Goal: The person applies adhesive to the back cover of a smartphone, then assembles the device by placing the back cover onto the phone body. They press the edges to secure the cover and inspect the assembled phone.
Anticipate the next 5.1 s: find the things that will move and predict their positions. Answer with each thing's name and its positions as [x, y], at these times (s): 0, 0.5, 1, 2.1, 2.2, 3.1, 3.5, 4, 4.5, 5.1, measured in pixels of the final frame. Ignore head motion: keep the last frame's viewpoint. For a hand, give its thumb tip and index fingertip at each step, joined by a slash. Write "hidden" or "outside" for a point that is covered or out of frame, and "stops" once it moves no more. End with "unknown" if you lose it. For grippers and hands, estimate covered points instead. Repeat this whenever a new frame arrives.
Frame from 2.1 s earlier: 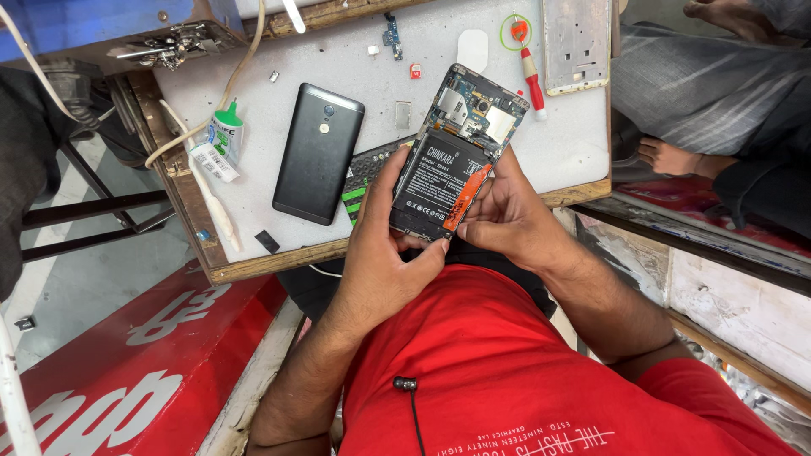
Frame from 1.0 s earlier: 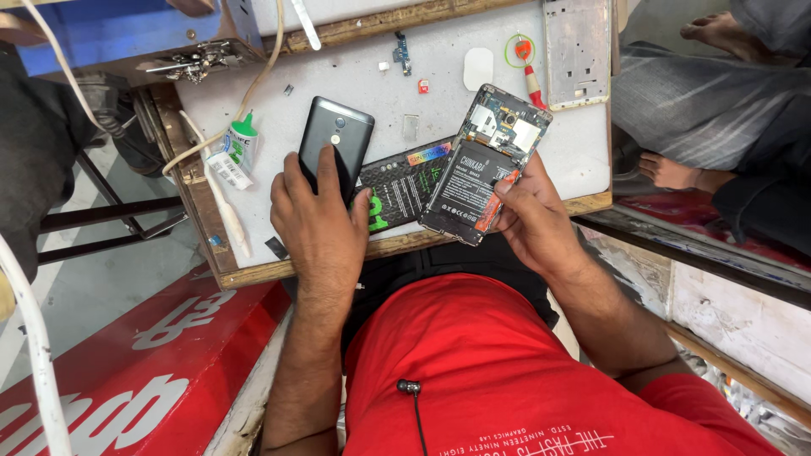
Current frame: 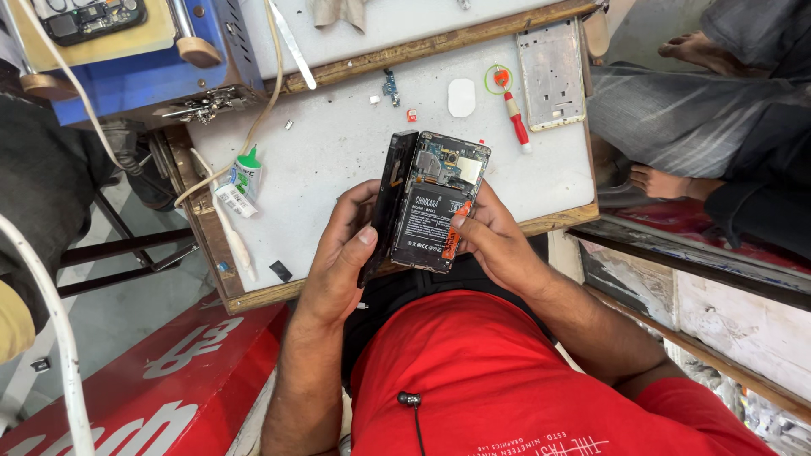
smartphone body with battery: [438, 203] [454, 196] [441, 196] [441, 196] [450, 200] [490, 311] [495, 306] [443, 298] [459, 291] [450, 276]
black phone back cover: [388, 205] [422, 200] [438, 191] [442, 193] [451, 197] [484, 305] [489, 301] [440, 297] [453, 292] [447, 276]
left hand: [372, 232]/[385, 186] [430, 244]/[408, 186] [454, 236]/[427, 183] [468, 237]/[437, 184] [468, 244]/[442, 190] [459, 326]/[454, 322] [466, 320]/[458, 306] [438, 282]/[434, 275] [442, 284]/[446, 271] [448, 274]/[437, 286]
right hand: [456, 219]/[449, 173] [451, 222]/[443, 182] [472, 215]/[445, 182] [471, 211]/[448, 182] [467, 210]/[454, 181] [511, 322]/[495, 310] [508, 326]/[494, 314] [479, 290]/[459, 271] [487, 275]/[473, 266] [461, 209]/[443, 218]

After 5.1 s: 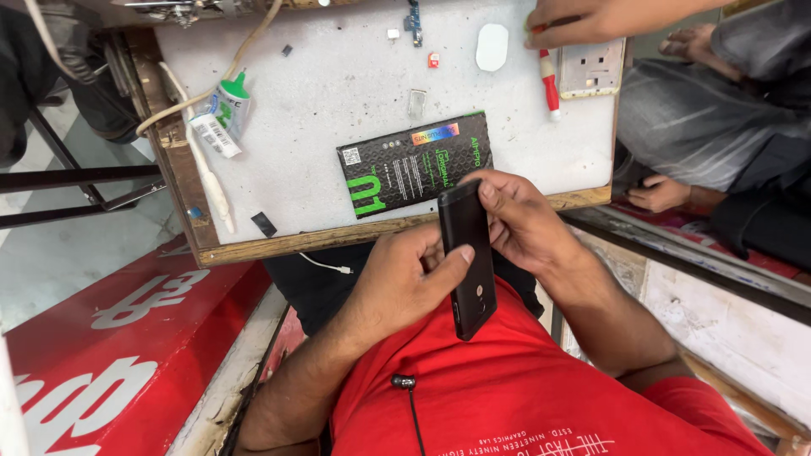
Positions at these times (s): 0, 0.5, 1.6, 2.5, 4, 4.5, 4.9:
smartphone body with battery: [465, 258] [406, 184] [466, 207] [400, 173] [395, 207] [399, 217] [402, 211]
black phone back cover: [470, 260] [404, 188] [466, 209] [411, 167] [396, 209] [400, 219] [403, 218]
left hand: [466, 256]/[449, 268] [385, 172]/[404, 182] [450, 215]/[443, 189] [473, 215]/[381, 94] [461, 161]/[344, 167] [467, 163]/[355, 169] [467, 163]/[359, 179]
right hand: [485, 183]/[461, 192] [487, 247]/[431, 232] [471, 218]/[463, 193] [410, 270]/[344, 107] [464, 274]/[465, 259] [458, 288]/[462, 287] [486, 291]/[478, 266]

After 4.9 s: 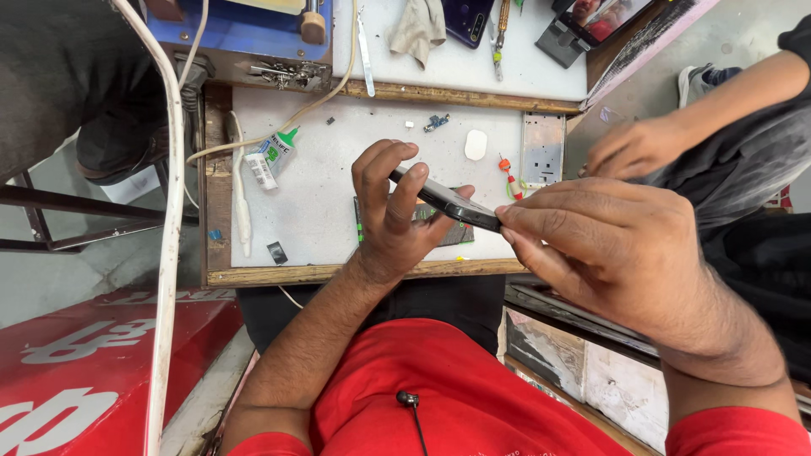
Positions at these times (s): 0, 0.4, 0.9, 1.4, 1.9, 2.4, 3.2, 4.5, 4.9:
smartphone body with battery: [447, 199] [448, 198] [447, 199] [447, 200] [452, 197] [455, 198] [455, 188] [459, 189] [468, 196]
black phone back cover: [447, 204] [448, 202] [447, 202] [448, 204] [452, 201] [455, 202] [454, 192] [459, 190] [468, 198]
left hand: [471, 194]/[429, 171] [470, 193]/[433, 170] [470, 190]/[434, 171] [473, 191]/[433, 177] [477, 192]/[445, 176] [479, 191]/[447, 175] [476, 194]/[405, 144] [489, 204]/[419, 129] [487, 201]/[422, 146]
right hand: [510, 235]/[510, 214] [506, 231]/[508, 210] [504, 233]/[508, 212] [502, 233]/[505, 211] [508, 227]/[516, 215] [504, 229]/[509, 214] [522, 219]/[521, 193] [519, 225]/[521, 206] [523, 224]/[527, 200]

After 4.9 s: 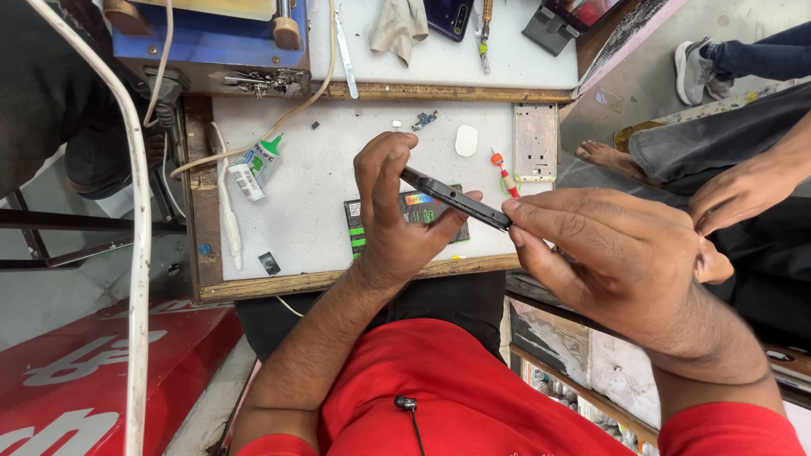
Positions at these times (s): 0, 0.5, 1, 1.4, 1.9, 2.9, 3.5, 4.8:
smartphone body with battery: [456, 199] [462, 201] [463, 205] [463, 189] [460, 168] [426, 172] [421, 170] [419, 176]
black phone back cover: [456, 200] [462, 202] [463, 206] [463, 190] [476, 156] [420, 178] [418, 175] [419, 171]
left hand: [479, 199]/[405, 150] [480, 198]/[418, 153] [480, 200]/[421, 152] [478, 201]/[420, 132] [497, 233]/[428, 133] [451, 208]/[419, 129] [459, 203]/[409, 127] [443, 202]/[425, 126]
right hand: [513, 227]/[515, 203] [521, 232]/[521, 209] [515, 231]/[520, 218] [531, 234]/[534, 215] [508, 198]/[505, 171] [491, 243]/[477, 212] [492, 229]/[484, 202] [476, 224]/[479, 209]

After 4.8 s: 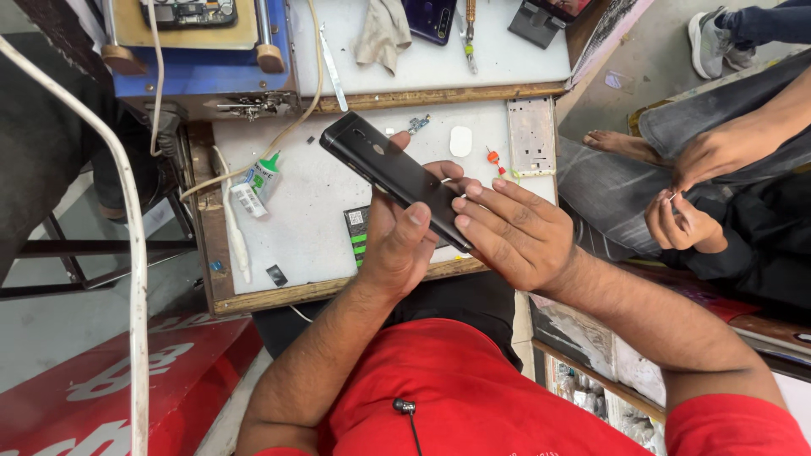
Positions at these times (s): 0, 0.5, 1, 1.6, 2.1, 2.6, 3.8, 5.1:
smartphone body with battery: [400, 185] [430, 229] [437, 231] [477, 184] [457, 199] [454, 201] [447, 203] [457, 202]
black phone back cover: [400, 180] [430, 228] [438, 230] [476, 181] [455, 196] [452, 198] [445, 200] [462, 201]
left hand: [423, 210]/[406, 134] [380, 219]/[480, 211] [397, 213]/[490, 219] [458, 253]/[456, 226] [445, 230]/[444, 226] [457, 226]/[447, 216] [414, 257]/[431, 241] [458, 265]/[457, 230]
right hand: [463, 227]/[463, 213] [530, 218]/[476, 150] [492, 183]/[449, 147] [535, 149]/[497, 122] [499, 193]/[481, 153] [494, 192]/[475, 159] [480, 181]/[471, 159] [511, 171]/[467, 151]

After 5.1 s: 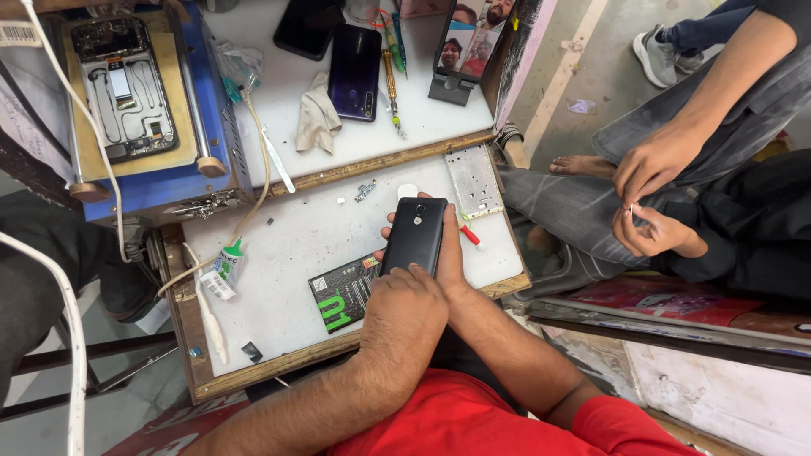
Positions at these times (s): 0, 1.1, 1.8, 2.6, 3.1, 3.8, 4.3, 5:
smartphone body with battery: [413, 243] [416, 247] [421, 249] [429, 244] [420, 250] [422, 249] [419, 256] [413, 286]
black phone back cover: [412, 242] [416, 245] [421, 247] [421, 241] [394, 237] [417, 245] [416, 253] [413, 285]
left hand: [415, 302]/[409, 269] [441, 308]/[419, 260] [440, 310]/[450, 269] [440, 300]/[415, 246] [387, 295]/[383, 246] [427, 302]/[410, 248] [432, 312]/[414, 259] [387, 301]/[409, 268]
right hand: [453, 205]/[414, 195] [465, 213]/[406, 201] [455, 205]/[413, 199] [476, 208]/[432, 180] [439, 222]/[422, 185] [474, 216]/[424, 186] [451, 217]/[424, 189] [421, 238]/[410, 236]

